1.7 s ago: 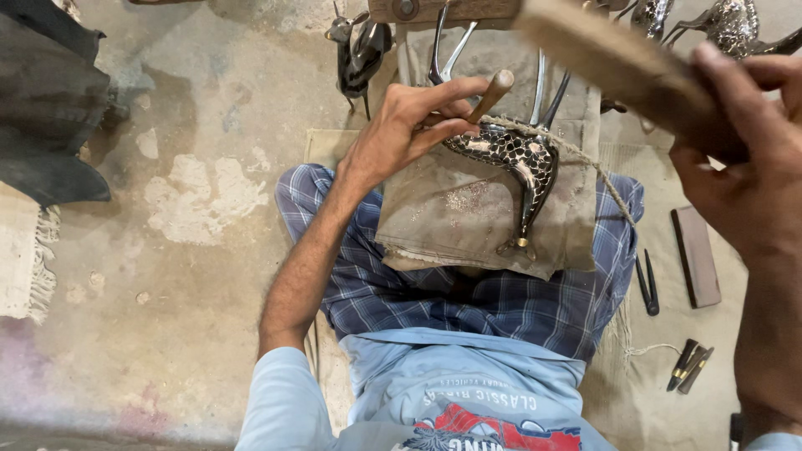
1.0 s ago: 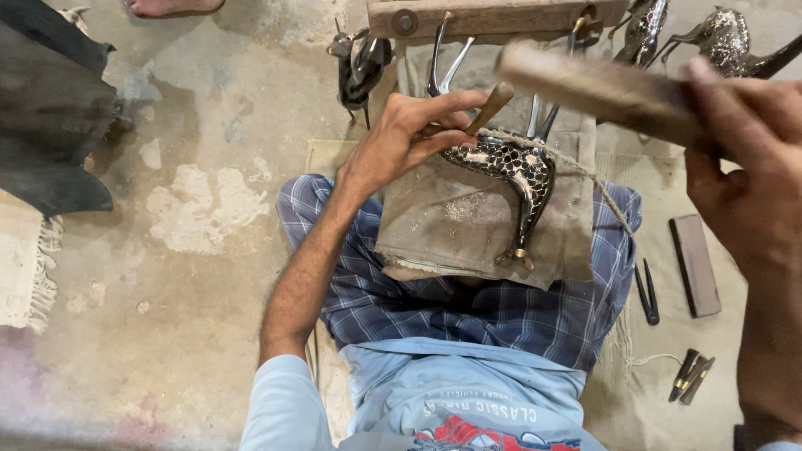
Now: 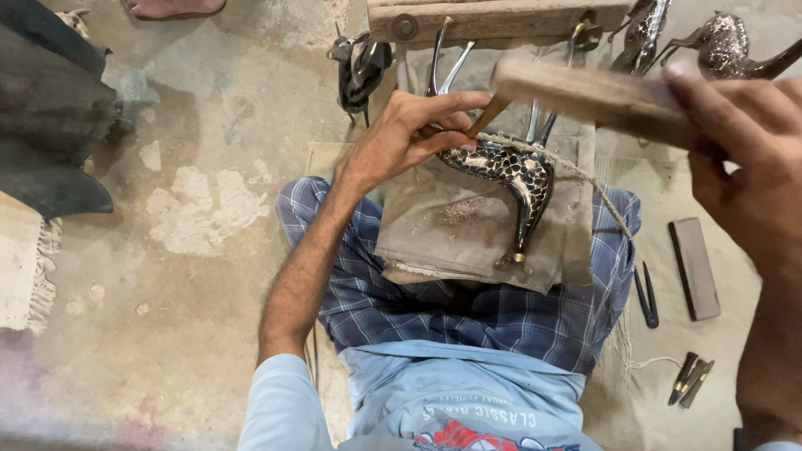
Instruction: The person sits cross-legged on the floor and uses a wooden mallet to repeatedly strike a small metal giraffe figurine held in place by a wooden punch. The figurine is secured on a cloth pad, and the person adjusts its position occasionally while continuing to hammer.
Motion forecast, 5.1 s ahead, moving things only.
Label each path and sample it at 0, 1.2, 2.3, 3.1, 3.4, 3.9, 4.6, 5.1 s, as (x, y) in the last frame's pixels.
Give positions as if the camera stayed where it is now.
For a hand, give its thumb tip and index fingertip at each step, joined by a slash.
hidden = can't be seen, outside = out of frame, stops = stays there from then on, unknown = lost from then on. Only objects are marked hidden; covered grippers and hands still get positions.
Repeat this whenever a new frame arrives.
flat wooden mallet stick: (617, 105) (686, 77) (626, 102) (663, 77) (609, 114) (673, 79) (619, 109) (716, 75)
right hand: (706, 140)/(682, 81) (693, 129)/(708, 60) (695, 133)/(698, 75) (697, 129)/(716, 82) (700, 144)/(698, 83) (718, 135)/(754, 71) (703, 143)/(697, 87) (713, 133)/(712, 99)

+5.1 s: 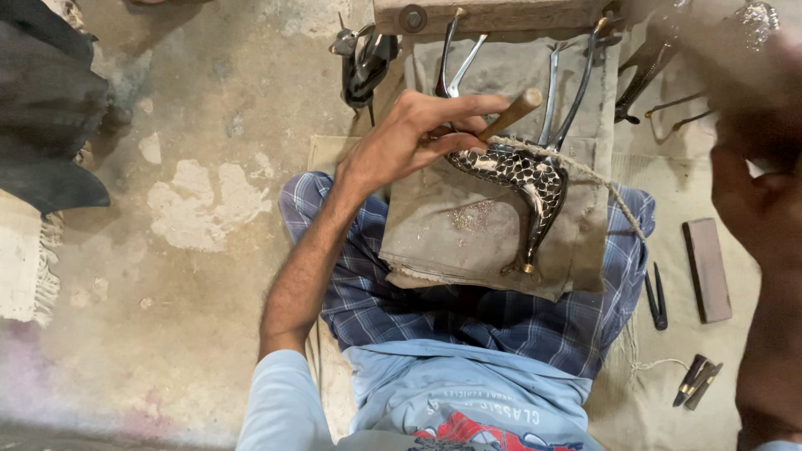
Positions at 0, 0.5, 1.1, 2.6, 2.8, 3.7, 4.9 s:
flat wooden mallet stick: (739, 69) (751, 81) (637, 106) (647, 116) (610, 128) (719, 132) (635, 67)
wooden-handled punch: (509, 116) (506, 120) (504, 119) (514, 120) (512, 122) (494, 85) (500, 80)
left hand: (477, 146)/(505, 105) (476, 151)/(502, 103) (478, 148)/(504, 105) (482, 147)/(511, 106) (482, 148)/(512, 106) (482, 121)/(491, 72) (485, 117)/(494, 67)
right hand: (732, 131)/(734, 95) (714, 147)/(745, 83) (725, 142)/(733, 87) (668, 165)/(692, 119) (678, 167)/(686, 130) (607, 174)/(626, 140) (698, 132)/(709, 61)

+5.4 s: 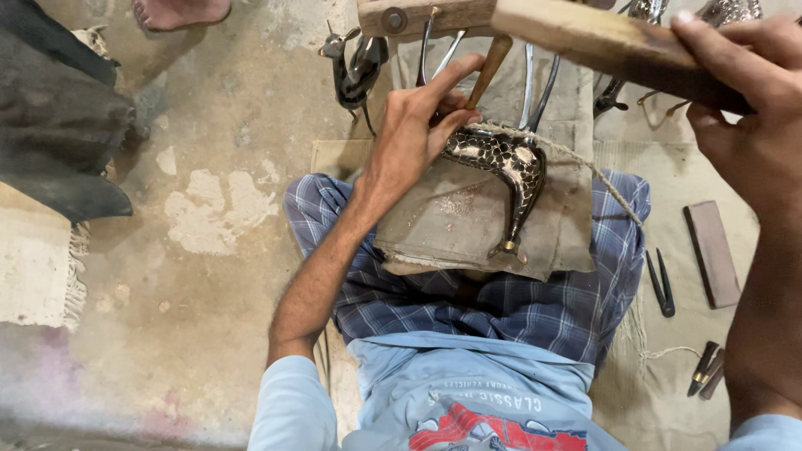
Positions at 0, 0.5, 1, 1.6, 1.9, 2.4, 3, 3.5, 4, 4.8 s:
flat wooden mallet stick: (623, 51) (631, 54) (627, 55) (715, 61) (707, 62) (624, 69) (694, 50) (624, 48) (609, 67) (661, 60)
left hand: (473, 112)/(478, 61) (473, 115)/(483, 61) (474, 116)/(485, 59) (473, 117)/(488, 60) (473, 117)/(487, 59) (468, 119)/(478, 74) (465, 118)/(465, 74) (465, 119)/(467, 73) (468, 122)/(471, 77) (466, 120)/(471, 79)
right hand: (696, 99)/(698, 32) (695, 103)/(707, 38) (688, 105)/(702, 40) (680, 116)/(710, 42) (678, 117)/(706, 44) (680, 122)/(672, 49) (689, 98)/(702, 28) (691, 101)/(686, 28) (682, 106)/(683, 43) (690, 111)/(686, 46)

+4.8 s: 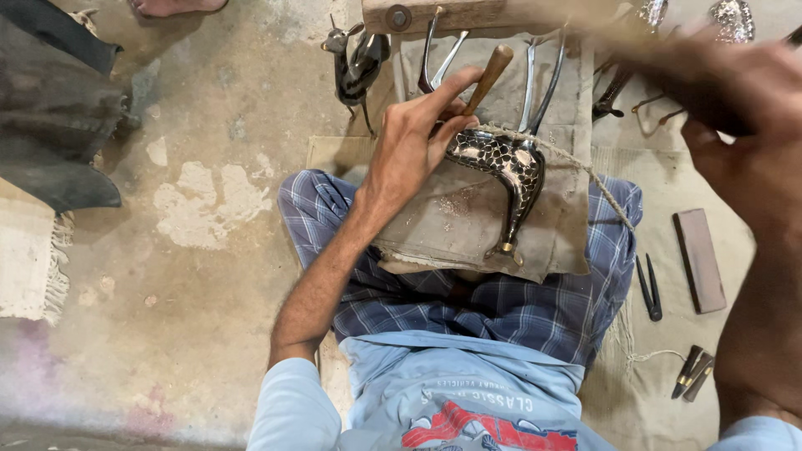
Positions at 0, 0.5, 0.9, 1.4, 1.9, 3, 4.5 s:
flat wooden mallet stick: (670, 65) (722, 60) (625, 68) (623, 73) (637, 78) (681, 78) (655, 78)
wooden-handled punch: (487, 81) (492, 83) (493, 84) (494, 83) (498, 86) (491, 88) (518, 101)
left hand: (470, 117)/(479, 76) (472, 120)/(481, 75) (471, 119)/(482, 77) (472, 123)/(482, 75) (474, 127)/(487, 75) (470, 127)/(481, 82) (491, 137)/(514, 90)
right hand: (695, 117)/(697, 51) (693, 112)/(727, 41) (697, 113)/(702, 54) (695, 122)/(699, 56) (698, 127)/(697, 69) (689, 121)/(687, 71) (724, 123)/(739, 73)

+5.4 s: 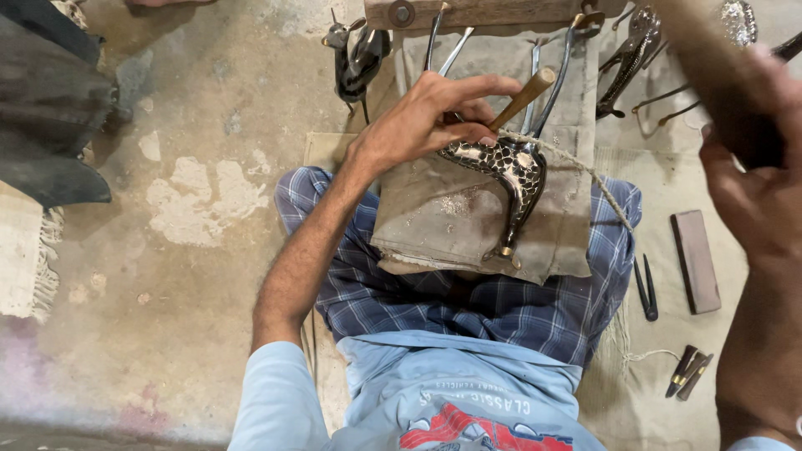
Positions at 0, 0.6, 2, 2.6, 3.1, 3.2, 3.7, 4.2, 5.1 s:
flat wooden mallet stick: (723, 75) (747, 75) (644, 101) (725, 87) (712, 91) (715, 109) (739, 85) (668, 85) (736, 80)
right hand: (712, 129)/(746, 73) (712, 131)/(748, 72) (701, 155)/(721, 95) (715, 145)/(746, 81) (698, 139)/(726, 74) (690, 148)/(711, 86) (690, 138)/(729, 68) (713, 132)/(725, 75) (692, 143)/(732, 72)

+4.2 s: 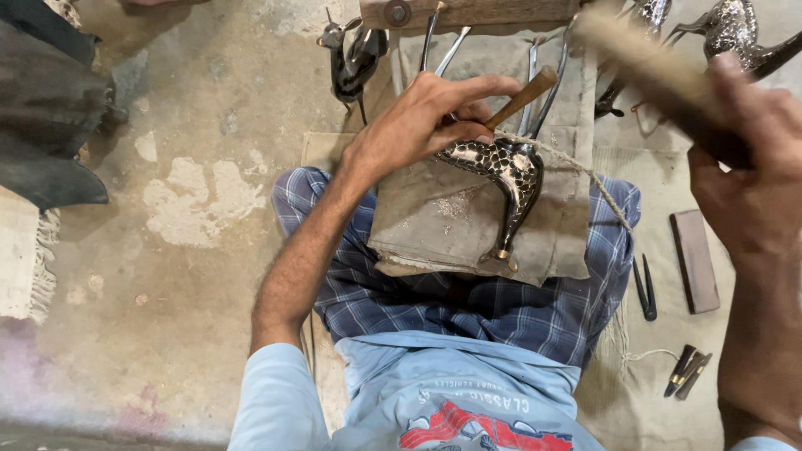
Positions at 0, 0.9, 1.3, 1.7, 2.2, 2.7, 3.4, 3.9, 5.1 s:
flat wooden mallet stick: (667, 85) (734, 79) (657, 101) (751, 138) (729, 88) (673, 76) (727, 68) (672, 66) (747, 71)
wooden-handled punch: (520, 100) (520, 102) (518, 106) (500, 73) (502, 82) (520, 83) (532, 76) (534, 75) (539, 76)
left hand: (488, 135)/(518, 84) (486, 136)/(518, 83) (485, 137)/(519, 91) (478, 115)/(492, 60) (482, 123)/(498, 71) (498, 121)/(518, 68) (508, 123)/(528, 56) (508, 122)/(529, 54) (515, 126)/(535, 60)
right hand: (712, 131)/(724, 75) (691, 143)/(731, 72) (693, 138)/(703, 83) (683, 151)/(738, 93) (670, 124)/(705, 79) (678, 132)/(708, 57) (708, 127)/(742, 61) (718, 127)/(731, 58) (727, 122)/(757, 60)

